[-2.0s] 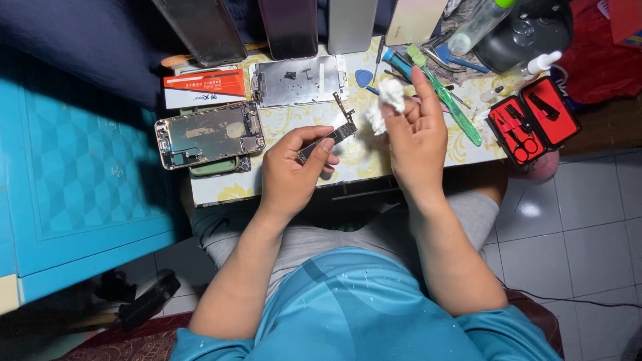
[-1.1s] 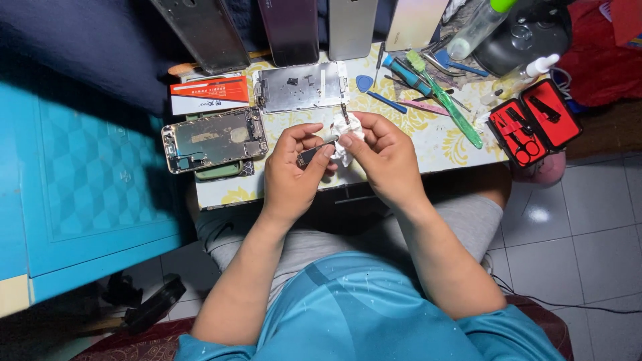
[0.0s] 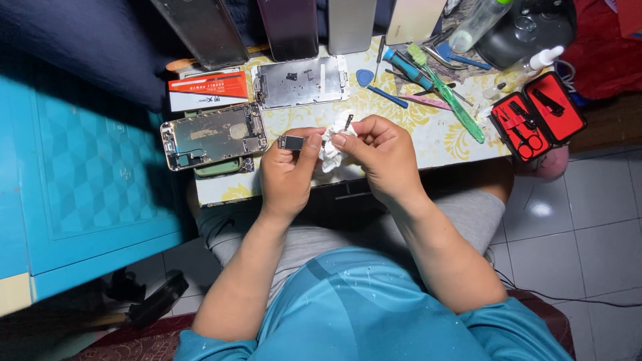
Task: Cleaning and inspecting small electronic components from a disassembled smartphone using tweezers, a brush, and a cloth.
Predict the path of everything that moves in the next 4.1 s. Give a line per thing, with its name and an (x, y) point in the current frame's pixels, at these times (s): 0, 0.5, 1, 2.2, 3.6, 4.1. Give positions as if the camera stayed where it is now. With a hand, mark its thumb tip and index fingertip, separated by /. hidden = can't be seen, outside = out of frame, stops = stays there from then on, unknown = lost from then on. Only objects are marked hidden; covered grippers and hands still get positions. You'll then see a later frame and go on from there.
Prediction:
crumpled white tissue: (336, 143) (355, 117) (383, 107) (338, 119) (334, 139) (337, 135)
left hand: (318, 135)/(323, 131) (308, 130)/(313, 125) (306, 131)/(310, 125) (318, 135)/(317, 130) (321, 124)/(316, 124) (316, 125)/(312, 125)
right hand: (337, 136)/(348, 132) (348, 127)/(357, 102) (383, 97)/(374, 86) (348, 118)/(352, 108) (337, 149)/(338, 145) (338, 147)/(336, 143)

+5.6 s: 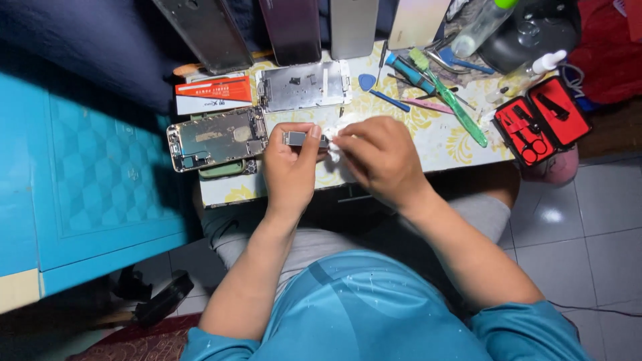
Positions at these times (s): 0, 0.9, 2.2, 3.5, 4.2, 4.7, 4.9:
small black phone logic board: (310, 139) (304, 138) (311, 136) (329, 148) (310, 132) (314, 138) (309, 138)
crumpled white tissue: (334, 141) (337, 142) (352, 127) (358, 141) (386, 115) (347, 134) (349, 129)
left hand: (314, 128)/(311, 128) (300, 126)/(294, 125) (312, 133)/(308, 120) (333, 150)/(341, 153) (304, 132)/(300, 120) (314, 135)/(305, 124) (307, 134)/(300, 126)
right hand: (340, 147)/(337, 144) (340, 138)/(342, 138) (344, 128)/(346, 115) (375, 132)/(363, 136) (385, 116)/(405, 100) (345, 135)/(348, 124) (351, 134)/(354, 115)

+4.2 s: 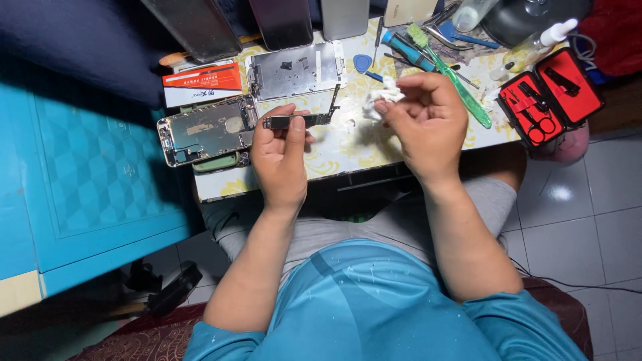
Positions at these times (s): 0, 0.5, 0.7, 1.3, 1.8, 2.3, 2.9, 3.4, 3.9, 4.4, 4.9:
small black phone logic board: (303, 120) (307, 126) (302, 126) (308, 127) (304, 128) (306, 129) (313, 132) (313, 132) (304, 132) (306, 130) (308, 127)
crumpled white tissue: (382, 98) (343, 120) (344, 115) (364, 91) (312, 114) (318, 108) (327, 115) (342, 109) (324, 120) (327, 119) (338, 114)
left hand: (296, 120)/(292, 108) (307, 123)/(298, 111) (300, 123)/(292, 114) (308, 124)/(299, 123) (312, 125)/(301, 122) (310, 124)/(301, 119) (309, 131)/(298, 118) (313, 125)/(301, 112) (307, 123)/(294, 109) (307, 121)/(296, 110) (304, 124)/(294, 115)
right hand: (381, 99)/(402, 81) (340, 122)/(343, 109) (346, 120)/(349, 100) (371, 91)/(371, 85) (328, 110)/(320, 108) (339, 107)/(329, 102) (331, 128)/(336, 127) (336, 112)/(348, 122) (331, 119)/(322, 115) (339, 119)/(331, 119) (347, 127)/(339, 115)

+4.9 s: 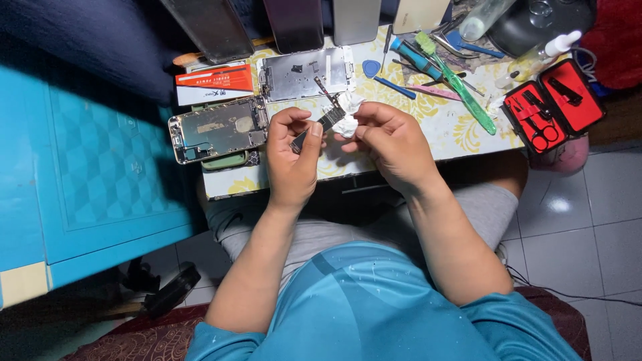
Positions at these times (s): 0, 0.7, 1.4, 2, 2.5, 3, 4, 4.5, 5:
small black phone logic board: (319, 127) (328, 139) (331, 140) (335, 146) (336, 149) (331, 132) hidden hidden hidden
crumpled white tissue: (347, 116) (349, 119) (366, 110) (361, 112) (361, 111) (399, 99) hidden hidden hidden
left hand: (315, 124)/(305, 116) (332, 131)/(319, 113) (332, 136)/(305, 110) (337, 144)/(311, 105) (339, 148)/(316, 105) (330, 132)/(333, 121) unknown
right hand: (356, 129)/(348, 117) (345, 118)/(343, 120) (365, 116)/(363, 107) (354, 124)/(356, 124) (355, 118)/(356, 114) (397, 110)/(415, 79) outside outside outside

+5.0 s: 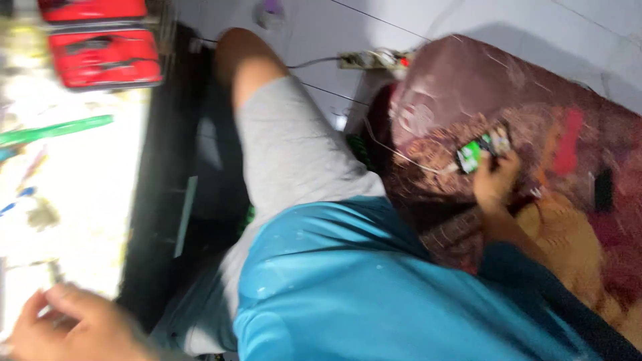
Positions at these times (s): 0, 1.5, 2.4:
right hand: (485, 154)/(507, 152) outside outside

